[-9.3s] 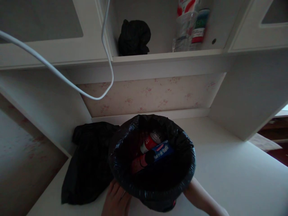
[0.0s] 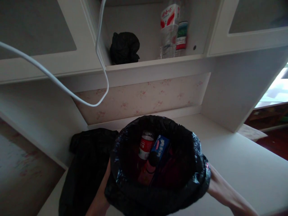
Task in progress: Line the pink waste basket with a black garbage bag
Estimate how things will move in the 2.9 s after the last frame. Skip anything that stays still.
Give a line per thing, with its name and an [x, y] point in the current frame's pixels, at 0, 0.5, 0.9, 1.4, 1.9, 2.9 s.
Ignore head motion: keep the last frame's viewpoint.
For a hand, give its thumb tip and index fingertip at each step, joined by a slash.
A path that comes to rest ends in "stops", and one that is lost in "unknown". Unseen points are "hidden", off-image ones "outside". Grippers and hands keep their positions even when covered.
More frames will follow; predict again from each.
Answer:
black garbage bag with trash: [158, 166] [156, 159] [159, 166] [151, 160] [150, 147] [153, 146]
left hand: [119, 166]/[115, 149] [115, 152]/[115, 141] unknown
right hand: [187, 177]/[181, 157] [194, 160]/[181, 147] [196, 163]/[186, 156] [197, 148]/[183, 141] [177, 122]/[170, 127] [154, 140]/[148, 141]

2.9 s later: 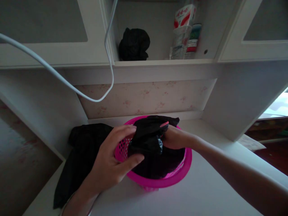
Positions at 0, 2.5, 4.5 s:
black garbage bag with trash: [154, 146] [134, 161] [146, 171]
left hand: [137, 154]/[136, 133] [131, 166]/[128, 157] [62, 190]/[74, 164]
right hand: [155, 141]/[149, 140] [143, 141]/[141, 138] [216, 176]/[199, 151]

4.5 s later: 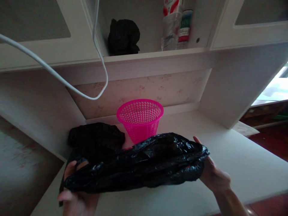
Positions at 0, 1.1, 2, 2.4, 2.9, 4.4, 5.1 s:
black garbage bag with trash: [144, 164] [141, 175] [153, 181] [157, 182] [140, 169] [147, 168] [152, 163]
left hand: [62, 189]/[73, 164] [65, 200]/[74, 170] [102, 179]/[127, 176] [150, 179]/[150, 152] [145, 162]/[147, 158] [157, 215]/[155, 213] [147, 173]/[151, 176]
right hand: [210, 162]/[195, 141] [225, 156]/[224, 149] [204, 154]/[195, 156] [174, 159]/[170, 154] [149, 160]/[141, 152] [151, 150]/[154, 156] [162, 153]/[160, 148]

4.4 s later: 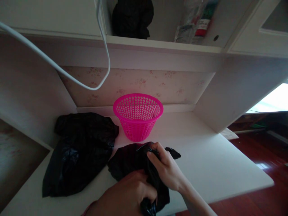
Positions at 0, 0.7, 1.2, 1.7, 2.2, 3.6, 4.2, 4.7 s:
black garbage bag with trash: [142, 168] [148, 160] [153, 157] [154, 159] [156, 159] [153, 160] [148, 157] [149, 156]
left hand: [148, 213]/[146, 213] [140, 171]/[145, 175] [146, 170]/[150, 172] [144, 173]/[150, 173] [155, 161]/[148, 163] [130, 159]/[122, 142] [136, 161]/[136, 151] [136, 159]/[135, 151]
right hand: [148, 150]/[149, 156] [158, 155]/[156, 148] [164, 166]/[157, 151] [167, 169]/[161, 170] [160, 162]/[164, 149] unknown

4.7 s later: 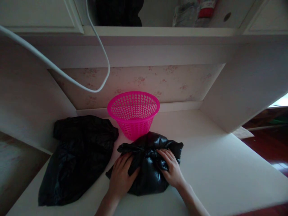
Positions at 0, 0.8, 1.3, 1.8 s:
pink plastic waste basket: [134, 114] [134, 114] [134, 114] [136, 122]
black garbage bag with trash: [148, 164] [182, 163] [177, 163] [177, 163]
empty black garbage bag: [77, 158] [77, 158] [77, 158] [86, 154]
left hand: [135, 165]/[134, 155] [194, 212]/[185, 176] [81, 155]/[80, 152] [73, 154]/[62, 152]
right hand: [161, 166]/[156, 151] [191, 135]/[184, 127] [155, 138]/[154, 122] [146, 132]/[145, 129]

